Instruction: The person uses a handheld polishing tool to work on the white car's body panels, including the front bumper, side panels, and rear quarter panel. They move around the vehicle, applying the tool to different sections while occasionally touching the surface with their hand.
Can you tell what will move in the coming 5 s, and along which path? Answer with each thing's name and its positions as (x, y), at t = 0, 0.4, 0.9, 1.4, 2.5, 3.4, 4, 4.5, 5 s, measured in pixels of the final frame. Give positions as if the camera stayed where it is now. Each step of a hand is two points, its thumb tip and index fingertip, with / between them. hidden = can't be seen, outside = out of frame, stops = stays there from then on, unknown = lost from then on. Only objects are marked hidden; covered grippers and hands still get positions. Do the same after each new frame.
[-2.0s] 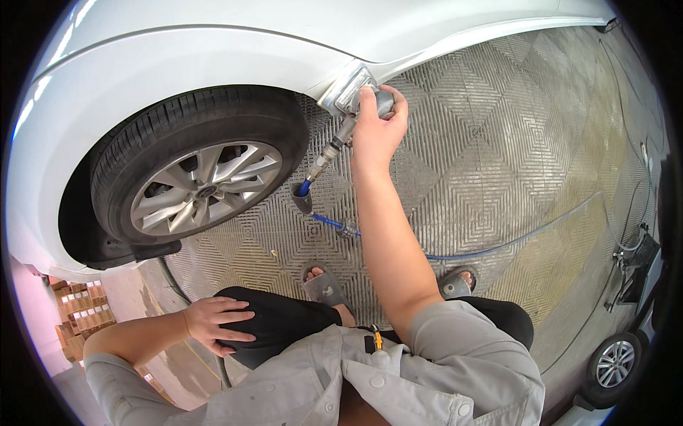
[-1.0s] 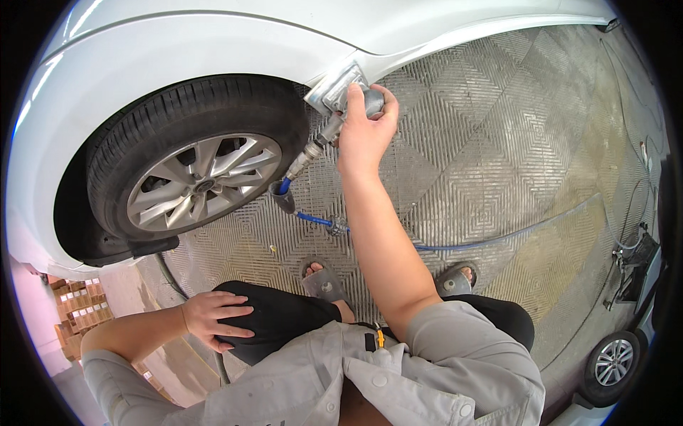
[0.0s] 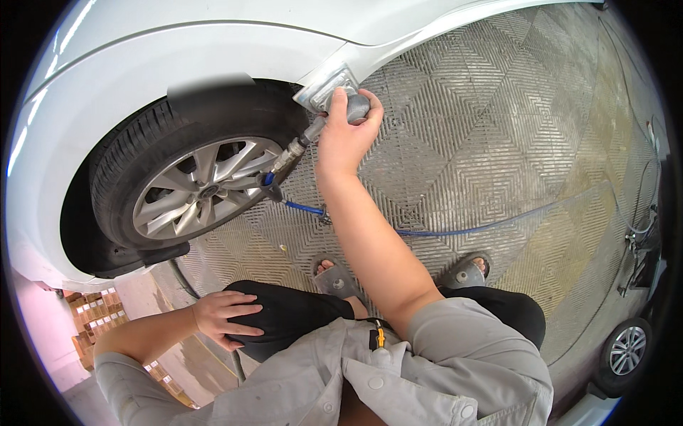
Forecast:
handheld pneumatic polishing tool: (336, 99) (339, 103) (345, 106) (368, 95) (366, 101) (378, 86) (374, 84) (353, 88) (353, 84)
right hand: (337, 88)/(354, 88) (345, 93)/(361, 96) (351, 96)/(364, 97) (380, 85)/(389, 86) (376, 95)/(386, 97) (392, 73)/(393, 79) (382, 70)/(387, 77) (360, 74)/(371, 77) (353, 70)/(372, 69)

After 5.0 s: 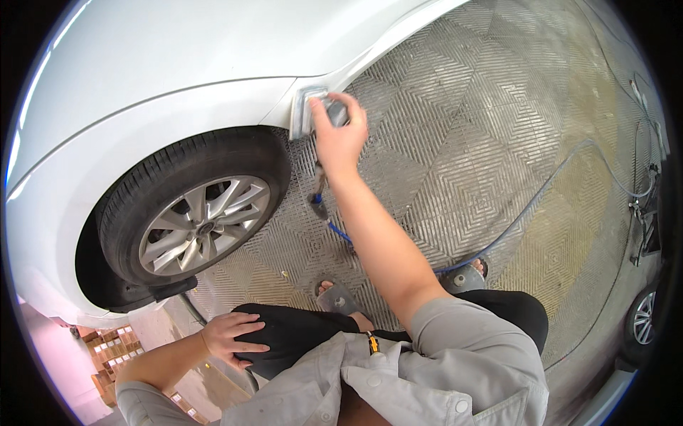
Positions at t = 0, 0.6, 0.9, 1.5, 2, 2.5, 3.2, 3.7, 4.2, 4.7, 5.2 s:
handheld pneumatic polishing tool: (316, 113) (330, 109) (347, 100) (366, 85) (347, 98) (350, 94) (366, 91) (377, 79) (387, 62) (335, 116) (389, 64)
left hand: (250, 361)/(266, 350) (251, 360)/(266, 349) (249, 359)/(265, 347) (247, 355)/(262, 342) (246, 353)/(262, 342) (246, 353)/(263, 341) (249, 347)/(263, 321) (250, 357)/(261, 339) (230, 357)/(244, 341) (246, 353)/(261, 341) (243, 356)/(256, 343)
right hand: (313, 101)/(332, 95) (330, 98)/(346, 93) (351, 88)/(363, 89) (376, 67)/(385, 73) (356, 83)/(366, 89) (363, 76)/(371, 84) (365, 80)/(383, 85) (378, 69)/(394, 72) (394, 51)/(405, 56) (338, 106)/(354, 105) (405, 52)/(403, 57)

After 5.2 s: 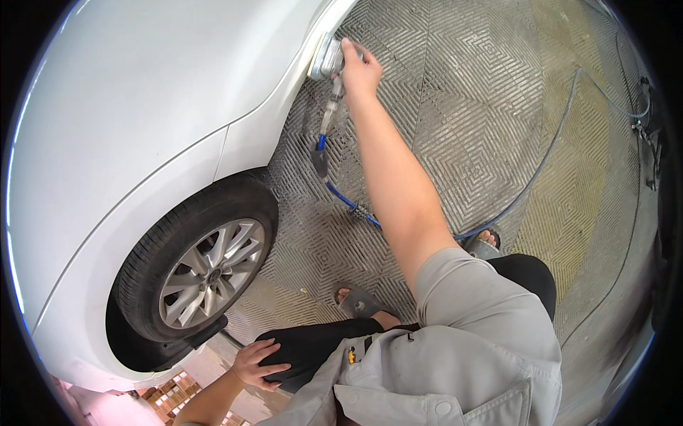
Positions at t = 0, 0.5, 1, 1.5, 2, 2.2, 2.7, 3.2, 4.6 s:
handheld pneumatic polishing tool: (332, 61) (300, 119) (314, 93) (325, 65) (338, 59) (329, 54) (322, 62) (289, 112) (300, 111)
left hand: (281, 381)/(288, 367) (277, 374)/(288, 359) (275, 376)/(287, 360) (275, 371)/(287, 355) (275, 369)/(289, 353) (275, 370)/(289, 354) (278, 373)/(291, 358) (279, 372)/(292, 358) (283, 377)/(294, 364)
right hand: (343, 42)/(345, 47) (310, 100)/(311, 102) (325, 77)/(324, 81) (332, 48)/(339, 55) (355, 41)/(339, 52) (348, 37)/(333, 49) (336, 43)/(326, 57) (304, 90)/(300, 99) (293, 99)/(314, 97)

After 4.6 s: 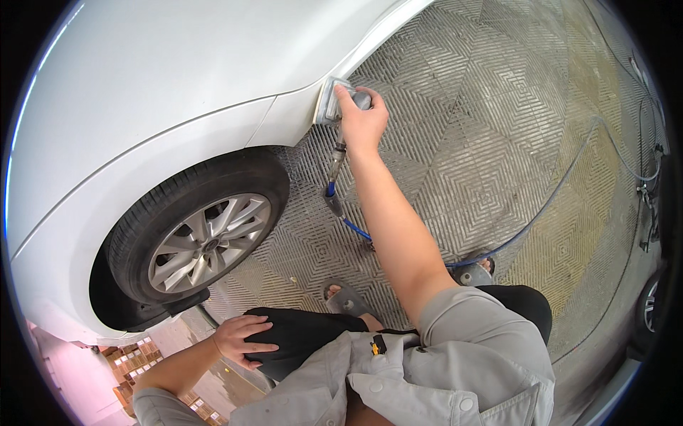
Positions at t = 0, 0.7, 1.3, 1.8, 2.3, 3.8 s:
handheld pneumatic polishing tool: (338, 102) (305, 131) (330, 142) (360, 196) (561, 313) hidden
left hand: (261, 362)/(276, 350) (265, 361)/(278, 350) (278, 333)/(282, 330) (297, 338)/(299, 336) (311, 421)/(313, 409) unknown
right hand: (336, 89)/(354, 93) (307, 119)/(325, 118) (338, 132)/(346, 137) (378, 173)/(376, 188) (583, 306)/(563, 308) unknown

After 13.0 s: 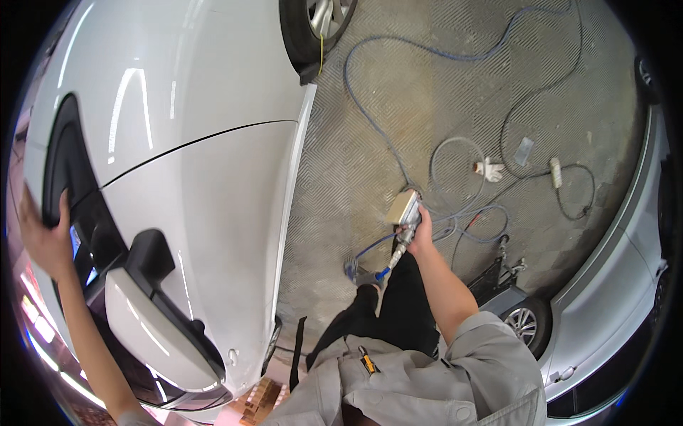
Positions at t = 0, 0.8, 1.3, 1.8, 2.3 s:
handheld pneumatic polishing tool: (407, 213) (491, 221) (615, 119) hidden hidden
right hand: (419, 203)/(407, 205) (509, 219)/(506, 217) (636, 124)/(627, 122) unknown

